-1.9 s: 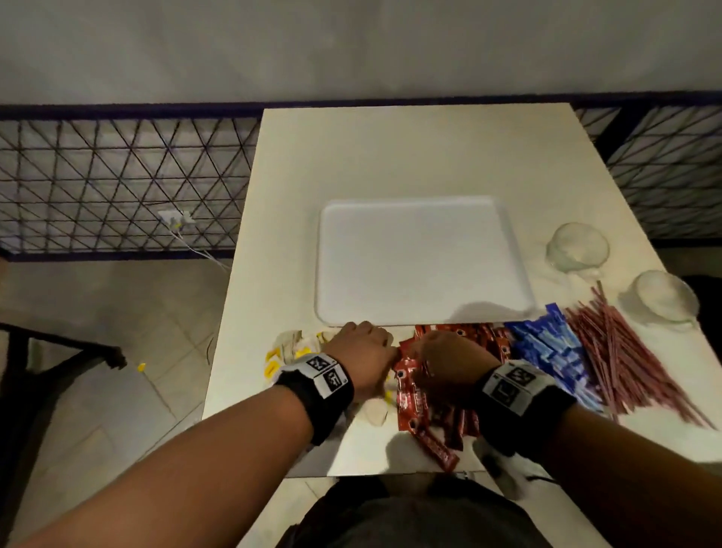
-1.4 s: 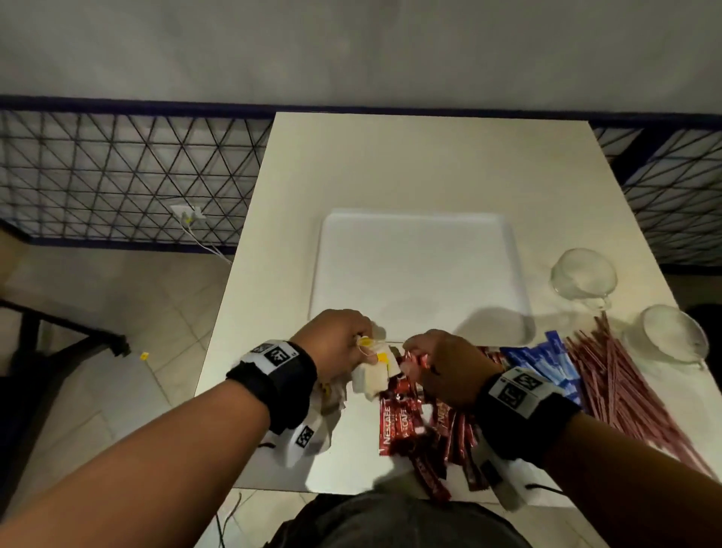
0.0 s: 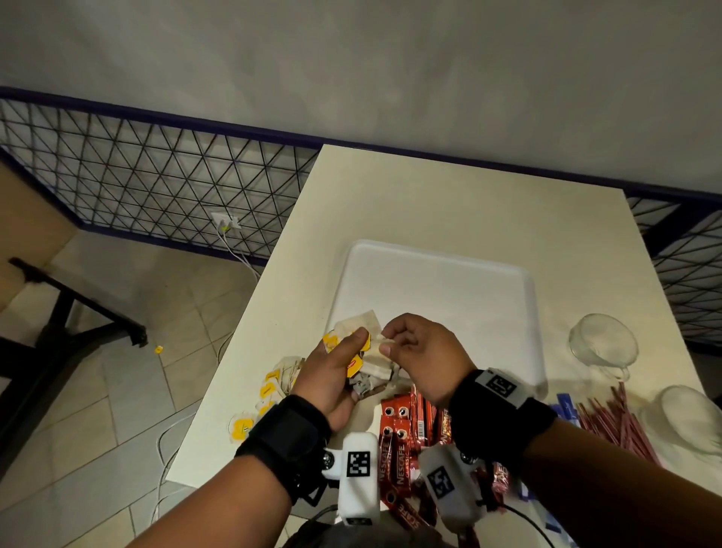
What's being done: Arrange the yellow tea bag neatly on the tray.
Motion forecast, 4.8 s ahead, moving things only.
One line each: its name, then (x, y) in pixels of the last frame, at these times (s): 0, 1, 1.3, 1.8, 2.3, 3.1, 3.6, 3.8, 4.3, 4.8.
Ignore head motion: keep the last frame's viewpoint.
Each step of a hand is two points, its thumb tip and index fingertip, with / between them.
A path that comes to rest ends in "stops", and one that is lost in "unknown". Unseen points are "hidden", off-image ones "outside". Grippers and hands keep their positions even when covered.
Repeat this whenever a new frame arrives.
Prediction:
bunch of yellow-tagged tea bags: (359, 353) (348, 382) (363, 366) (383, 326) (328, 308) (322, 311) (316, 301) (311, 259) (319, 245) (334, 255)
tea bag with yellow tag: hidden (393, 358) (393, 349) (408, 293) (385, 249) (362, 247) stops
tea bag with yellow tag: hidden hidden hidden hidden hidden hidden hidden hidden (349, 257) (354, 240)
left hand: (366, 332)/(377, 331) (359, 382)/(357, 356) (375, 383)/(392, 356) (398, 335)/(396, 305) (333, 314)/(337, 304) (329, 318)/(335, 304) (325, 309)/(330, 296) (320, 264)/(322, 257) (332, 241)/(333, 236) (345, 259)/(346, 251)
right hand: (380, 345)/(381, 340) (399, 336)/(388, 344) (396, 333)/(388, 340) (414, 296)/(419, 302) (395, 251)/(397, 248) (364, 246)/(366, 247) (368, 238)/(375, 245) (358, 235)/(360, 245) (355, 254)/(362, 258) (357, 248)/(359, 244)

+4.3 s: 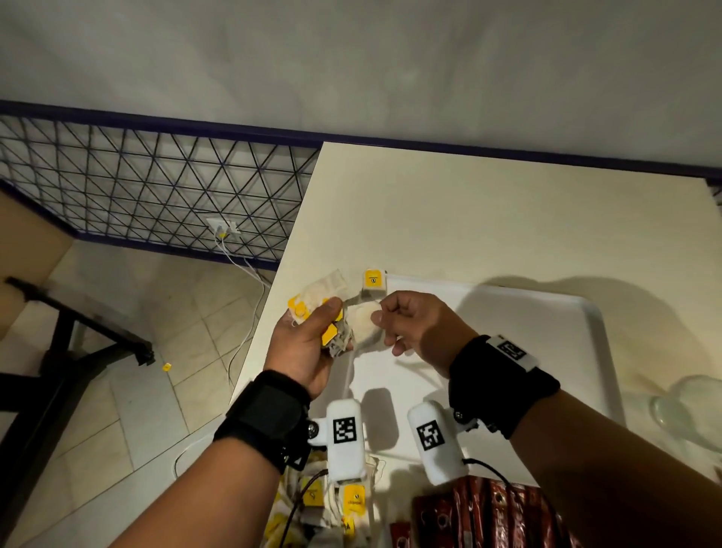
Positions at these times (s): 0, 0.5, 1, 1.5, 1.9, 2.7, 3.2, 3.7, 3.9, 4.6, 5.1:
bunch of yellow-tagged tea bags: (323, 314) (344, 339) (339, 352) (334, 362) (330, 362) (325, 364) (328, 365) (329, 363) (329, 363) (329, 327) (343, 338)
tea bag with yellow tag: (363, 322) (370, 300) (416, 286) (399, 282) (395, 276) hidden hidden (395, 270) stops
left hand: (341, 301)/(341, 294) (360, 343)/(359, 316) (350, 355)/(349, 345) (341, 367)/(349, 343) (340, 369)/(348, 345) (334, 370)/(344, 347) (340, 372)/(347, 348) (340, 368)/(350, 346) (340, 368)/(350, 346) (342, 321)/(345, 307) (361, 329)/(364, 307)
right hand: (372, 316)/(382, 324) (374, 309)/(376, 307) (414, 292)/(413, 293) (398, 284)/(409, 280) (396, 276)/(411, 277) (368, 290)/(372, 292) (368, 286)/(376, 285) (395, 289)/(388, 279) (396, 291)/(386, 285) (361, 282)/(367, 299) (392, 299)/(393, 291)

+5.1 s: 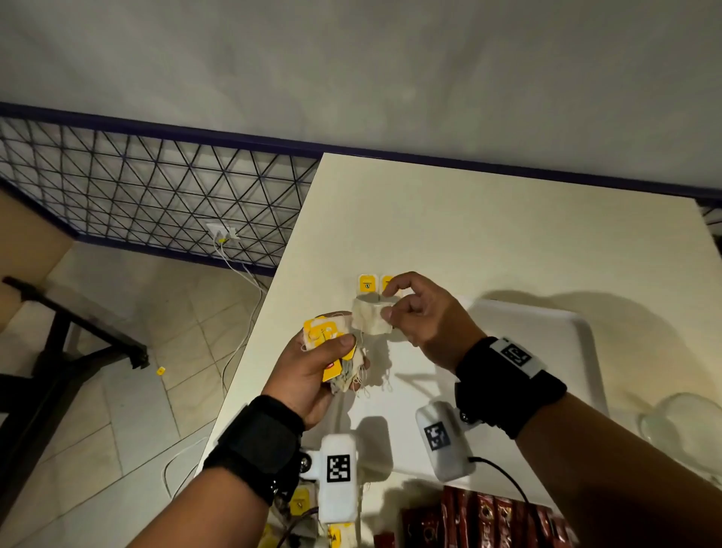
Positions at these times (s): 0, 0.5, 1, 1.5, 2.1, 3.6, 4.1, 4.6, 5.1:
bunch of yellow-tagged tea bags: (334, 348) (348, 353) (329, 356) (319, 372) (354, 390) (341, 357) (333, 353) (336, 345) (299, 364)
tea bag with yellow tag: (371, 315) (381, 331) (395, 314) (412, 282) (414, 265) (372, 315) (385, 316) (425, 296) (414, 291)
left hand: (352, 340)/(356, 318) (365, 350)/(374, 319) (346, 342)/(356, 331) (335, 377)/(341, 336) (379, 419)/(379, 364) (380, 366)/(372, 332) (364, 346)/(366, 337) (359, 338)/(363, 328) (324, 357)/(329, 346)
right hand: (384, 311)/(385, 302) (383, 339)/(386, 322) (391, 306)/(399, 307) (403, 284)/(404, 292) (405, 265)/(406, 264) (374, 319)/(366, 323) (394, 317)/(386, 323) (432, 295)/(429, 302) (412, 283)/(414, 288)

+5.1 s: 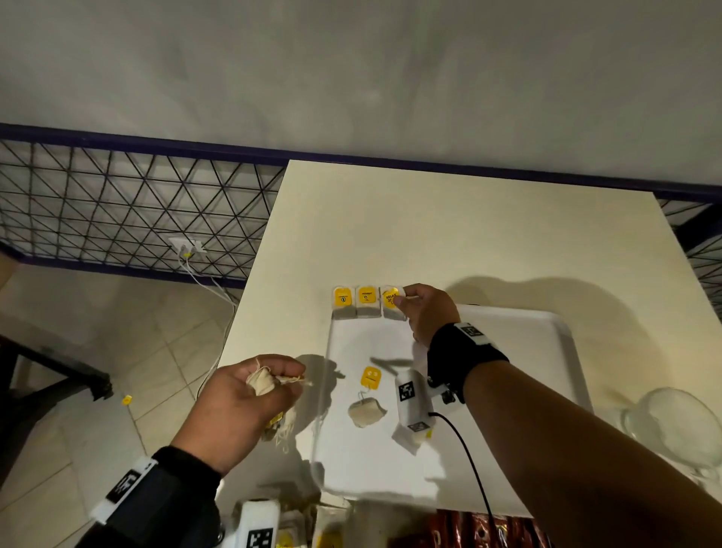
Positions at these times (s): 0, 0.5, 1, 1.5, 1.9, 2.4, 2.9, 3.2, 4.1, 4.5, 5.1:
bunch of yellow-tagged tea bags: (272, 398) (272, 396) (285, 416) (309, 442) (337, 440) (359, 445) (334, 448) (326, 439) (360, 441) (355, 440) (356, 414)
tea bag with yellow tag: (367, 408) (367, 408) (367, 408) (367, 408) (368, 412) (375, 410) (370, 427) (374, 443) (401, 437) (395, 433) (389, 397)
left hand: (300, 386)/(304, 374) (298, 388)/(305, 373) (305, 406)/(310, 398) (318, 445)/(330, 436) (338, 447)/(359, 440) (358, 453)/(364, 442) (327, 445)/(357, 435) (315, 440)/(343, 434) (351, 454)/(371, 425) (364, 457)/(383, 438) (363, 426)/(383, 405)
right hand: (390, 293)/(393, 299) (393, 289)/(398, 289) (390, 303)/(397, 304) (389, 381)/(363, 357) (386, 376)/(375, 376) (384, 378)/(375, 373) (372, 386)/(369, 373) (388, 435)/(379, 427) (415, 425)/(399, 422) (397, 409)/(392, 406) (386, 385)/(384, 376)

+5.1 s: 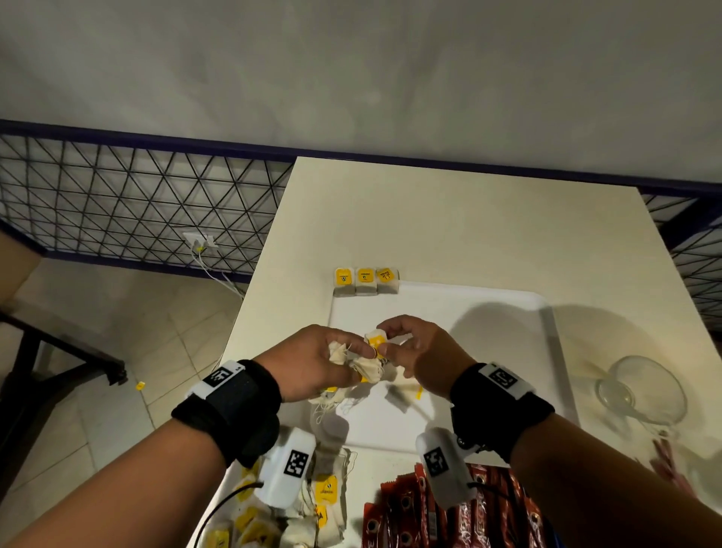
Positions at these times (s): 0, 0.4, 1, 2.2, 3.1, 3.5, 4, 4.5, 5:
bunch of yellow-tagged tea bags: (351, 365) (317, 359) (292, 374) (327, 392) (362, 400) (359, 386) (338, 360) (299, 361) (294, 360)
tea bag with yellow tag: (377, 342) (391, 292) stops
tea bag with yellow tag: (406, 392) hidden hidden (402, 393) (384, 365) (384, 349) (367, 334) (368, 288) (368, 294)
left hand: (356, 375)/(374, 358) (326, 369)/(345, 348) (299, 384)/(316, 363) (331, 405)/(349, 381) (367, 409)/(394, 383) (366, 392)/(390, 366) (357, 366)/(365, 333) (310, 366)/(323, 342) (306, 366)/(318, 342)
right hand: (378, 346)/(377, 338) (394, 295)/(396, 296) (389, 288)/(396, 288) (409, 388)/(425, 378) (387, 377)/(386, 365) (389, 347)/(384, 340) (375, 325)/(372, 325) (370, 283)/(370, 284) (371, 282)/(371, 282)

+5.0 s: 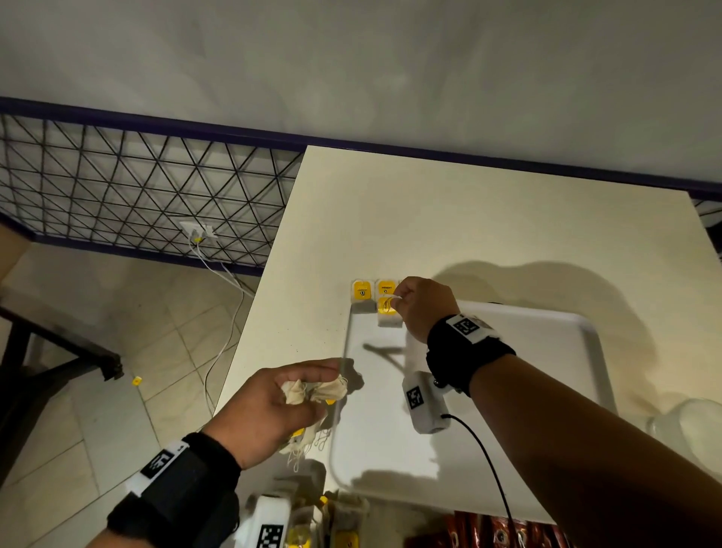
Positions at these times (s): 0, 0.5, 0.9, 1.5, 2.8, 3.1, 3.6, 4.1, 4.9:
bunch of yellow-tagged tea bags: (311, 402) (304, 410) (299, 402) (266, 398) (305, 406) (287, 393) (286, 394) (315, 397) (407, 435)
tea bag with yellow tag: hidden hidden hidden (329, 402) (367, 325) (361, 311) (365, 306) (363, 299) (363, 299)
left hand: (326, 411)/(339, 379) (320, 423)/(334, 392) (323, 388)/(326, 359) (272, 364)/(267, 358) (314, 404)/(332, 394) (294, 402)/(311, 389) (295, 399)/(310, 382) (333, 360)/(330, 365) (344, 356)/(424, 384)
right hand: (393, 297)/(394, 297) (391, 291)/(398, 293) (359, 309)/(369, 317) (359, 410)/(328, 387) (371, 314)/(366, 314) (362, 300)/(360, 304) (374, 288)/(366, 295) (344, 339)/(341, 340) (402, 412)/(396, 397)

